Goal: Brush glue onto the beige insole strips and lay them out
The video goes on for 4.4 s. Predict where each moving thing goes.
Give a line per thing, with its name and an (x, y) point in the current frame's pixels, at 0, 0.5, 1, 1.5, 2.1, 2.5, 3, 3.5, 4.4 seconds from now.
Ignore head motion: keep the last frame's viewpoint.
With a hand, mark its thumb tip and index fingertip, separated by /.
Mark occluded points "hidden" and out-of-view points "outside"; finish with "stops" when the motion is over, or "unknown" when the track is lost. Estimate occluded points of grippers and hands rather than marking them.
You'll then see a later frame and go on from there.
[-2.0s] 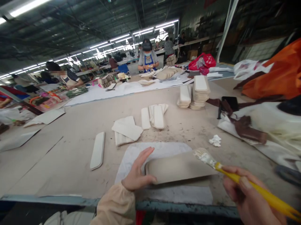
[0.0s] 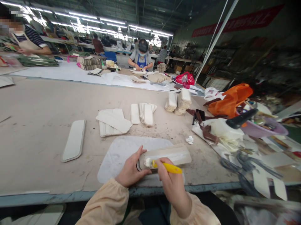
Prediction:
yellow-handled glue brush: (163, 166) (174, 158) (170, 159) (173, 154) (204, 148) (170, 177) (173, 172) (172, 157) (181, 162)
right hand: (159, 162)/(155, 166) (172, 153)/(169, 158) (168, 153)/(166, 159) (172, 149)/(170, 156) (200, 144)/(199, 148) (168, 171)/(165, 168) (171, 167)/(169, 168) (166, 152)/(165, 158) (177, 156)/(175, 163)

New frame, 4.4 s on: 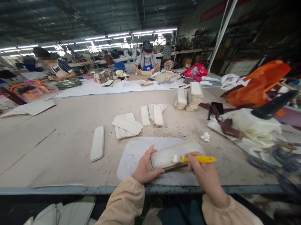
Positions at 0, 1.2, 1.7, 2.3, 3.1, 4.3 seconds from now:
yellow-handled glue brush: (193, 159) hidden (236, 161) (232, 160) (216, 157) (217, 182)
white insole strip: (127, 124) (127, 124) (127, 122) (129, 124) (181, 145) (206, 202)
white insole strip: hidden hidden hidden hidden (178, 144) (194, 192)
left hand: (162, 170)/(153, 145) (139, 131)/(134, 130) (138, 132)/(136, 129) (128, 132)/(131, 125) (144, 145)/(147, 137) (196, 195)/(187, 189)

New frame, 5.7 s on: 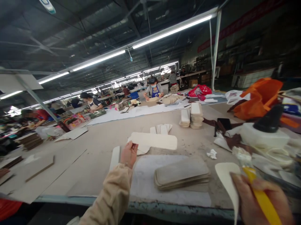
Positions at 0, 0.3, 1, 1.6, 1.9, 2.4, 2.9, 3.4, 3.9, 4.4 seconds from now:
yellow-handled glue brush: (256, 187) (240, 187) (212, 187) (207, 155) (205, 156) (203, 157) (203, 157) (202, 158) (179, 176) (203, 161)
beige insole strip: (182, 170) (182, 170) (182, 170) (182, 170) (182, 170) (182, 170) (182, 170) (182, 170) (182, 170) (176, 164)
white insole strip: (230, 187) (213, 187) (183, 187) (181, 168) (180, 169) (180, 170) (180, 171) (178, 171) (181, 170) (177, 163)
white insole strip: (154, 141) (145, 144) stops
left hand: (133, 140)/(136, 137) (134, 139)/(134, 139) (160, 172)/(160, 176) (160, 169)/(157, 174) (159, 170)/(156, 175) (160, 173)/(157, 176) (159, 171)/(157, 176) (159, 171)/(158, 170) (160, 171)/(157, 170) (160, 163)/(157, 163)

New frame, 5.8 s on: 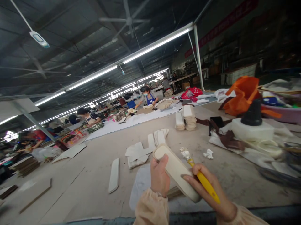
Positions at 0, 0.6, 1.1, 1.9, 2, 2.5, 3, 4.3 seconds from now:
yellow-handled glue brush: (199, 174) (200, 170) (200, 169) (205, 166) (203, 166) (204, 167) (188, 167) (215, 159)
beige insole strip: (176, 171) (164, 164) (165, 165) (168, 165) (166, 166) (172, 169) (169, 176) (158, 129)
white insole strip: (176, 171) (164, 164) (165, 165) (168, 165) (166, 166) (172, 169) (169, 176) (158, 129)
left hand: (166, 153)/(163, 149) (145, 149)/(143, 148) (144, 151)/(142, 148) (142, 154)/(141, 155) (142, 155)/(141, 158) (150, 161)/(152, 159) (158, 175)/(156, 182) (151, 129)/(151, 132)
right hand: (187, 175)/(195, 177) (189, 172)/(196, 170) (190, 171)/(196, 172) (194, 167)/(201, 166) (193, 166)/(200, 166) (193, 166)/(200, 166) (181, 171)/(182, 169) (204, 159)/(209, 158)

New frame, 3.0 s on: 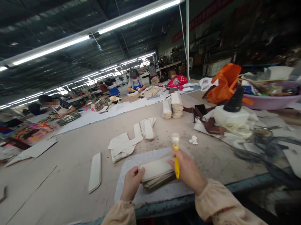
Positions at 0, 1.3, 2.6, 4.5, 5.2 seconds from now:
yellow-handled glue brush: (176, 157) (204, 148) hidden hidden (177, 162)
beige insole strip: (157, 167) (143, 120) (150, 125) stops
white insole strip: (157, 167) (143, 119) (150, 125) stops
left hand: (145, 168)/(143, 175) (137, 119)/(137, 122) (154, 185)/(145, 162) (153, 184)/(144, 161) (153, 184)/(142, 160)
right hand: (169, 162)/(170, 159) (193, 149)/(197, 147) unknown

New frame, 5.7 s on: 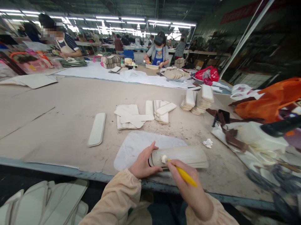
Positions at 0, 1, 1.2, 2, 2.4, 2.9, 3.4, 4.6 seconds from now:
yellow-handled glue brush: (179, 171) (177, 158) (193, 155) (178, 183) (232, 168) (199, 161) (210, 162) hidden
left hand: (162, 170)/(155, 141) (161, 169)/(156, 142) (160, 168)/(157, 142) (159, 165)/(157, 142) (158, 165)/(157, 142) (158, 165)/(157, 143) (158, 164)/(157, 144) (159, 171)/(158, 145)
right hand: (171, 165)/(168, 168) (174, 152)/(170, 157) (185, 149)/(181, 152) (179, 175)/(175, 179) (219, 159)/(215, 161) (194, 160)/(191, 162) (202, 155)/(196, 157) unknown

